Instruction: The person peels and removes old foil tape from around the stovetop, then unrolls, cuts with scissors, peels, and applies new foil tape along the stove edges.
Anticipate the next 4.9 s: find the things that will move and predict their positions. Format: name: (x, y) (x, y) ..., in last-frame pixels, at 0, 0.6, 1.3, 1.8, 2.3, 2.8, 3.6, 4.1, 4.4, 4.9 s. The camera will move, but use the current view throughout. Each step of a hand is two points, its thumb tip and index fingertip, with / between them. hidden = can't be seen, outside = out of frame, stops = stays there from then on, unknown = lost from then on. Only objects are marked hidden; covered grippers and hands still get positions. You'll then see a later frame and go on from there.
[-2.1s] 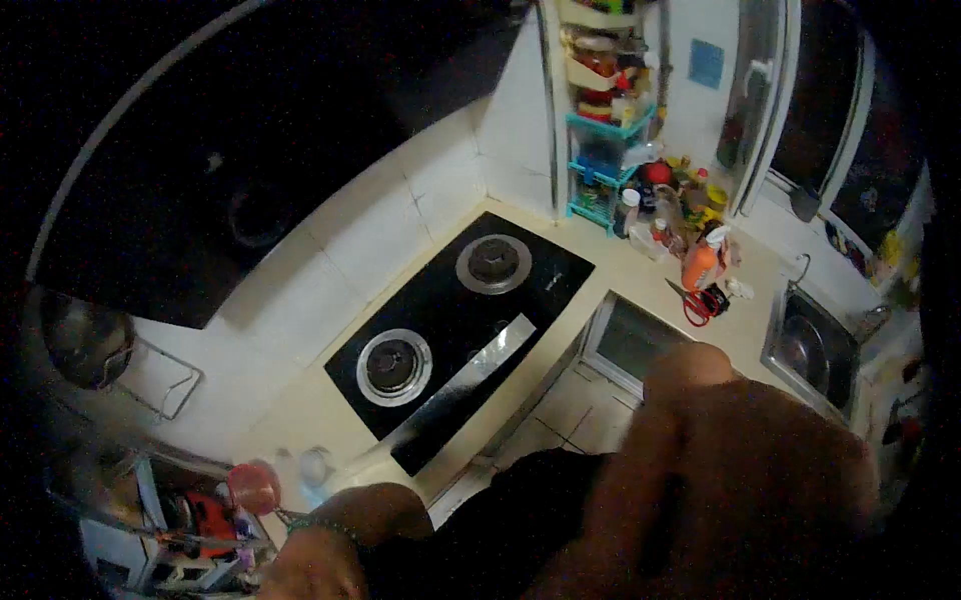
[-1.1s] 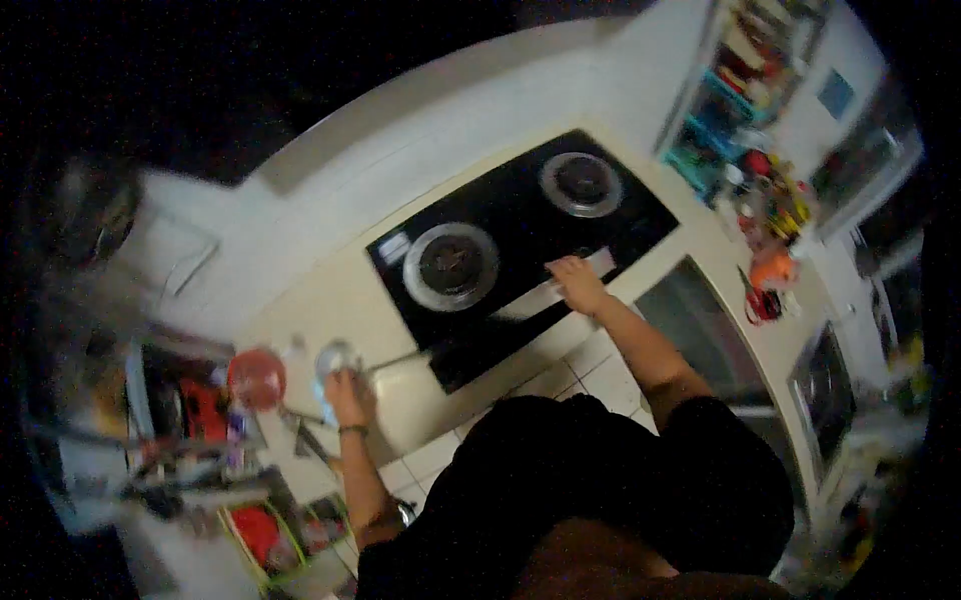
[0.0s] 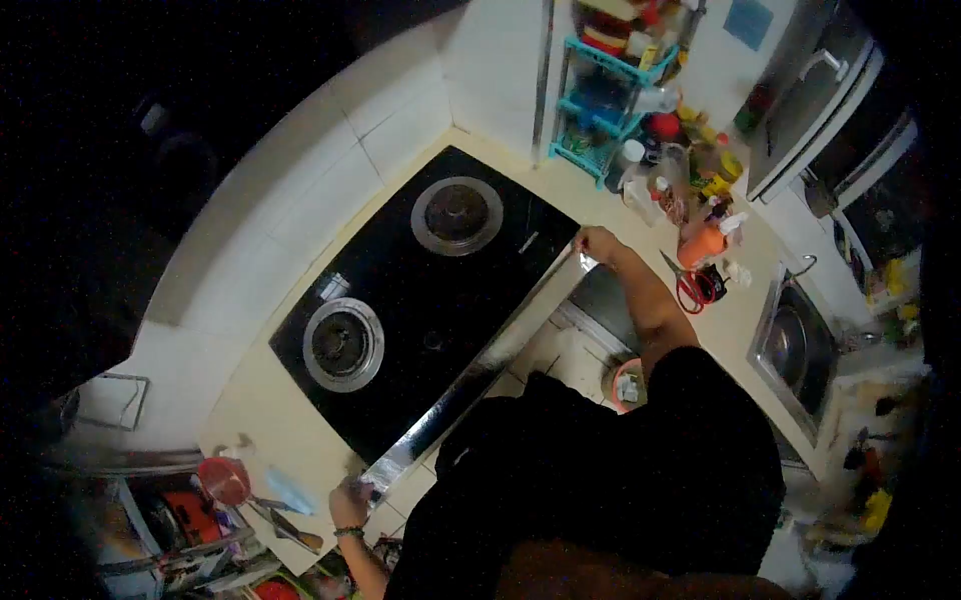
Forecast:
roll of foil tape: (357, 492) (398, 482) (396, 481) (390, 482) (388, 481) (385, 489) (342, 484) stops
strip of silver foil tape: (480, 369) (507, 337) (510, 336) (506, 336) (509, 333) (501, 344) (466, 369) (465, 374) (465, 374) (468, 367)
left hand: (371, 488)/(360, 480) (407, 479)/(399, 478) (403, 472)/(396, 475) (398, 474)/(391, 477) (400, 473)/(395, 476) (398, 482)/(388, 485) (362, 477)/(347, 477) (363, 480)/(338, 474) (366, 478)/(364, 475) (363, 472)/(359, 469)
right hand: (582, 249)/(578, 247) (583, 226)/(583, 217) (582, 226)/(584, 219) (582, 228)/(581, 223) (583, 228)/(584, 220) (580, 223)/(578, 220) stops

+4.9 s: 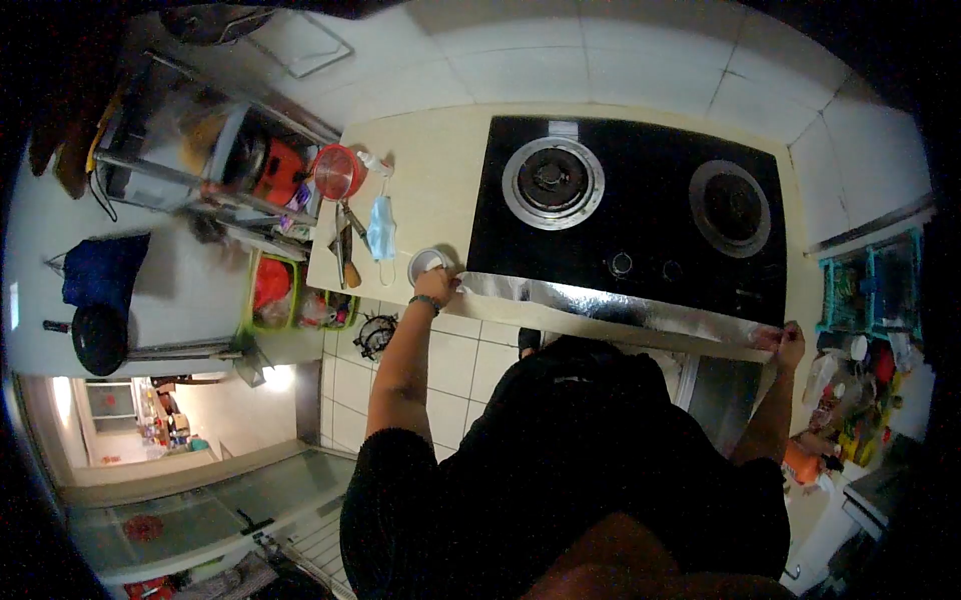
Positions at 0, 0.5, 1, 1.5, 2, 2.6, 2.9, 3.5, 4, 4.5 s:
strip of silver foil tape: (616, 307) (613, 306) (615, 308) (613, 312) (613, 294) (443, 173) (307, 170) (248, 147) (258, 155) (258, 146)
left hand: (456, 280)/(456, 274) (456, 278)/(459, 270) (456, 281)/(462, 266) (447, 282)/(445, 281) (437, 285)/(438, 280) (357, 231)/(359, 231) (298, 186)/(298, 162) (256, 146)/(250, 148) (258, 150)/(257, 163) (270, 151)/(269, 157)
right hand: (788, 326)/(787, 326) (787, 325)/(787, 325) (784, 328)/(785, 327) (789, 324)/(786, 328) (809, 318)/(808, 312) (584, 78)/(592, 72) (323, 172)/(317, 158) (250, 149)/(247, 145) (255, 151)/(259, 149) (240, 132)/(252, 129)

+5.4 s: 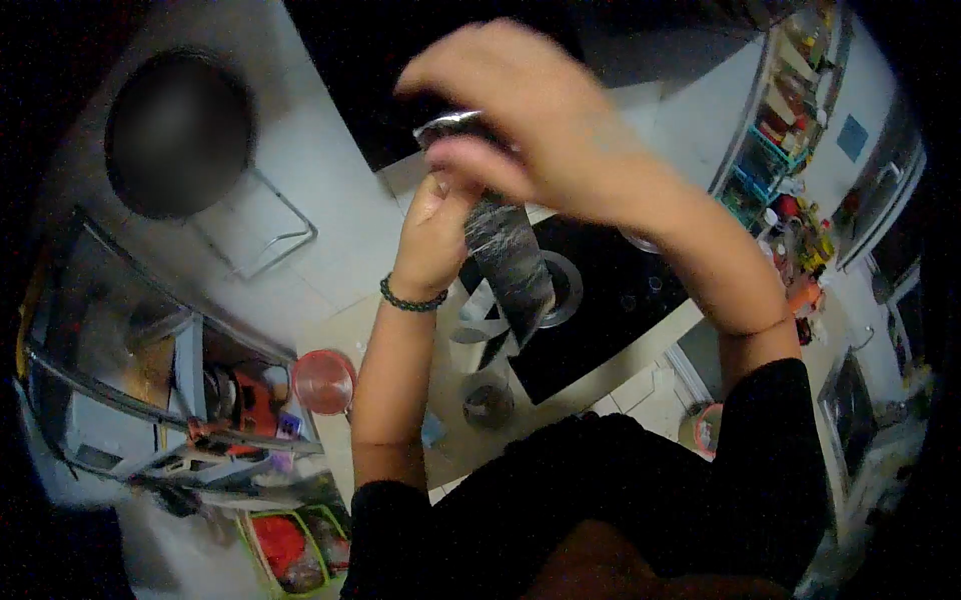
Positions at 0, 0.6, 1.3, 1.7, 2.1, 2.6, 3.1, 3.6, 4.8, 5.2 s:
roll of foil tape: (486, 399) (486, 399) (486, 399) (486, 399) (486, 399) (509, 401) (417, 371) (458, 376) (448, 356) (476, 393)
strip of silver foil tape: (503, 247) (635, 172) (712, 183) (710, 195) (683, 185) (686, 206) (655, 187) (663, 186) (701, 183) (685, 200)
left hand: (488, 174)/(508, 156) (582, 290)/(585, 258) (658, 302)/(663, 289) (649, 341)/(657, 325) (635, 193)/(630, 180) (526, 416)/(529, 395) (435, 374)/(430, 372) (420, 400)/(428, 403) (467, 363)/(480, 338) (505, 428)/(507, 397)
right hand: (455, 140)/(432, 74) (622, 42)/(622, 47) (710, 25)/(706, 25) (721, 25)/(718, 29) outside (697, 4)/(693, 3) (660, 12)/(660, 4) (673, 30)/(666, 26) (748, 73)/(739, 64) (717, 76)/(710, 74)

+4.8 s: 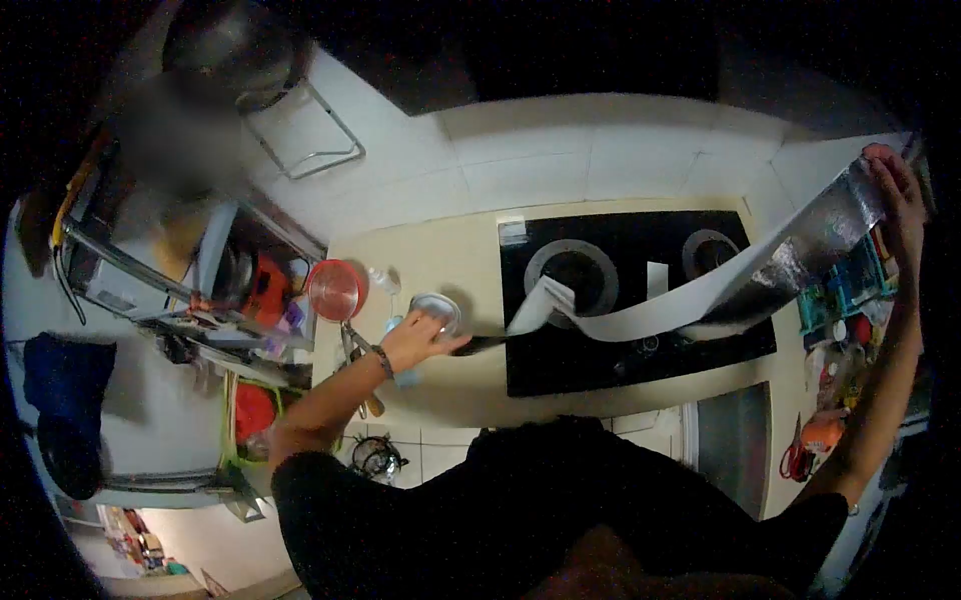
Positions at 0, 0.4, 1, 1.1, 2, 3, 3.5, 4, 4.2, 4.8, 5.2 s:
roll of foil tape: (435, 316) (454, 360) (456, 359) (427, 318) (449, 369) (409, 327) (404, 280) (257, 252) (245, 270) (430, 326) (441, 346)
strip of silver foil tape: (773, 262) (745, 273) (722, 271) (738, 255) (708, 278) (772, 242) (732, 342) (687, 266) (671, 258) (739, 259) (788, 216)
left hand: (441, 333)/(462, 316) (464, 405)/(477, 378) (443, 354)/(435, 341) (407, 330)/(399, 317) (443, 405)/(453, 394) (403, 353)/(406, 345) (419, 284)/(400, 273) (274, 292)/(261, 269) (289, 278)/(267, 277) (438, 358)/(443, 340) (445, 375)/(448, 357)
right hand: (880, 164)/(872, 146) (842, 146)/(835, 139) (833, 142)/(826, 133) (850, 135)/(838, 123) (846, 161)/(836, 146) unknown

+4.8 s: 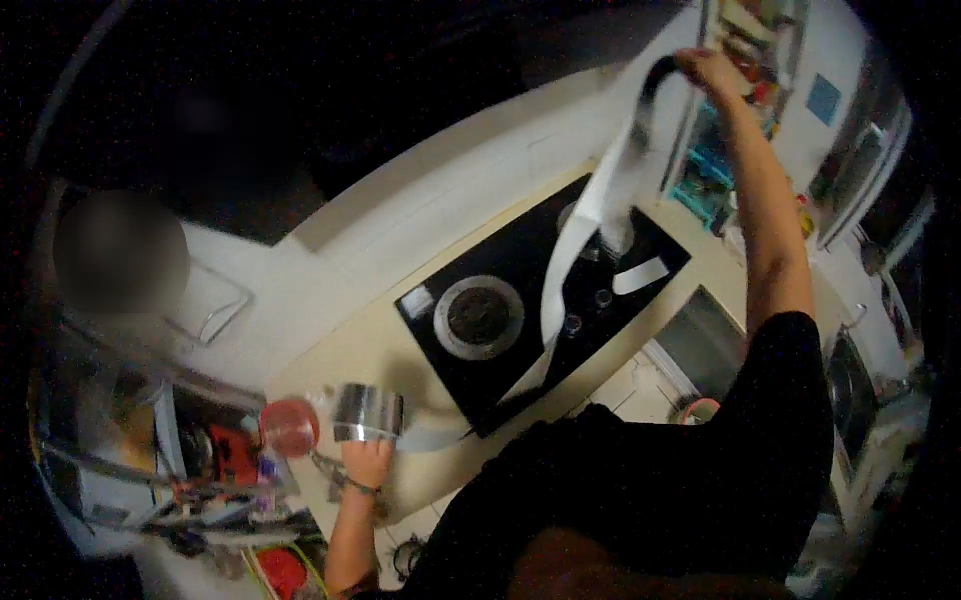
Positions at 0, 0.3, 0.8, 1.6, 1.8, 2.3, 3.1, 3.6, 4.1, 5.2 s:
roll of foil tape: (368, 412) (396, 429) (393, 410) stops
strip of silver foil tape: (593, 210) (597, 148) (559, 152) (505, 192) (472, 200) (398, 216) (490, 193) (590, 202) (580, 222) (549, 278)
left hand: (388, 435)/(384, 419) (413, 452)/(406, 435) (462, 259)/(448, 174) (456, 110)/(494, 85) (419, 99)/(458, 82) (308, 70)/(364, 29) (491, 107)/(540, 133) (597, 194)/(612, 225) (532, 316)/(542, 322) (468, 444)/(476, 428)
right hand: (676, 51)/(675, 56) outside (538, 8)/(536, 1) (516, 177)/(497, 142) (514, 292)/(509, 296) (505, 385)/(507, 393) (606, 152)/(572, 99) (645, 93)/(582, 95) outside outside

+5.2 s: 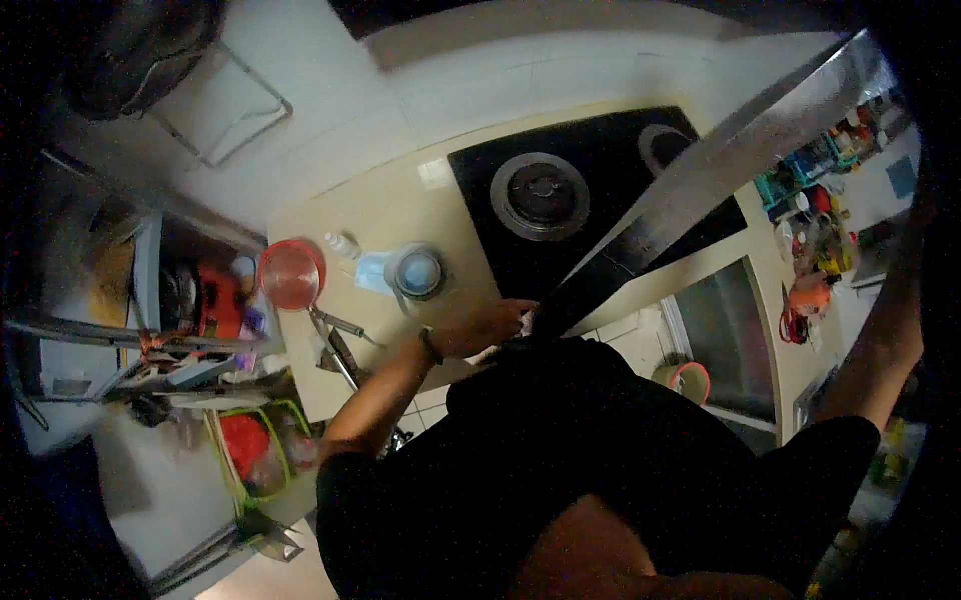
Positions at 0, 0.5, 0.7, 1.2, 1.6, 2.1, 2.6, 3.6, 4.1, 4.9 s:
strip of silver foil tape: (698, 180) (731, 218) (729, 210) (725, 192) (652, 234) (644, 253) (649, 252) (613, 271) (633, 265) (649, 256)
left hand: (518, 332)/(530, 315) (535, 339)/(534, 346) unknown

